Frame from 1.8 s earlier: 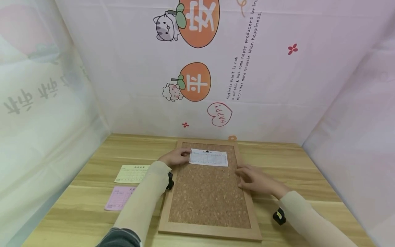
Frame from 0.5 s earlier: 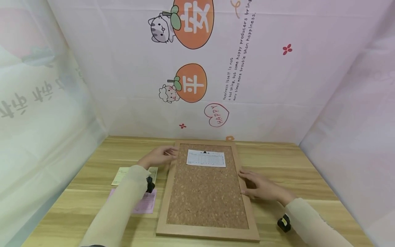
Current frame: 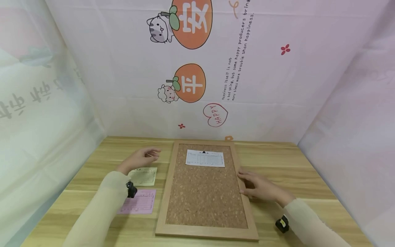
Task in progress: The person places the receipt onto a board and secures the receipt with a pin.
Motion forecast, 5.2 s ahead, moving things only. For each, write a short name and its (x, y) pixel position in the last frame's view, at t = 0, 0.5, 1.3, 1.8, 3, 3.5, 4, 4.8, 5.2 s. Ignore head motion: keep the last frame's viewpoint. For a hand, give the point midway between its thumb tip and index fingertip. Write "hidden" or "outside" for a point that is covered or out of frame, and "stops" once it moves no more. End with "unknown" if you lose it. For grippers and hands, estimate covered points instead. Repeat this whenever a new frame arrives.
yellow receipt: (141, 176) (141, 176) (136, 177) (134, 180) (133, 181) (133, 181) (133, 182) (131, 180) (131, 177)
left hand: (163, 154) (147, 154) (129, 167) (125, 172) (125, 176) (126, 176) (125, 173) (119, 169) (119, 164)

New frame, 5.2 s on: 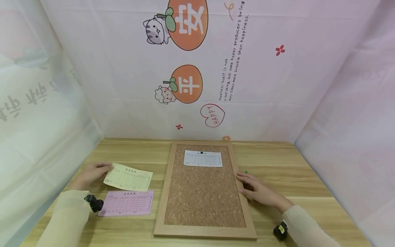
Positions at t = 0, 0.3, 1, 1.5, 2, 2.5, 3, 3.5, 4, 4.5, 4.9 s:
yellow receipt: (129, 178) (129, 173) (132, 166) (138, 163) (145, 162) (157, 164) (170, 165) (181, 167) (186, 168) (192, 170) (195, 171)
left hand: (116, 165) (117, 161) (117, 155) (121, 153) (128, 154) (140, 156) (155, 157) (165, 158) (171, 159) (177, 160) (180, 160)

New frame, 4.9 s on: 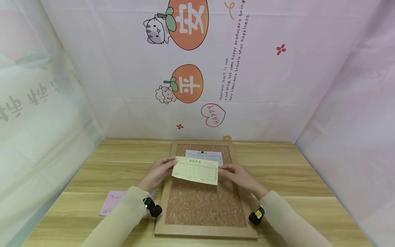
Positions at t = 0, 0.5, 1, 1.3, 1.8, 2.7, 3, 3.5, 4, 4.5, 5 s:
yellow receipt: (196, 171) (199, 171) (203, 171) (203, 171) (205, 172) (204, 175) stops
left hand: (181, 160) (184, 161) (187, 168) (188, 169) (189, 171) (189, 175) (189, 175) (189, 175) (189, 176) (188, 176) (190, 172)

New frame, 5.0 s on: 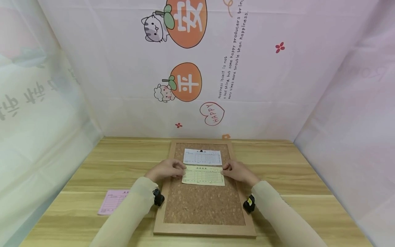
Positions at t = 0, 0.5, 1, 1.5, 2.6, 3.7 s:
right hand: (227, 171) (226, 171) (226, 171) (226, 171) (229, 170) (248, 167)

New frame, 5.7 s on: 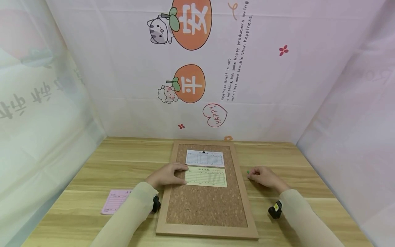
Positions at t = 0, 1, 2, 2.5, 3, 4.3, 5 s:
small pale push pin: (249, 175) (247, 175) (231, 167) (224, 164) (213, 166) (203, 168) (203, 168)
right hand: (253, 177) (252, 175) (236, 167) (227, 166) (218, 166) (208, 168) (207, 168)

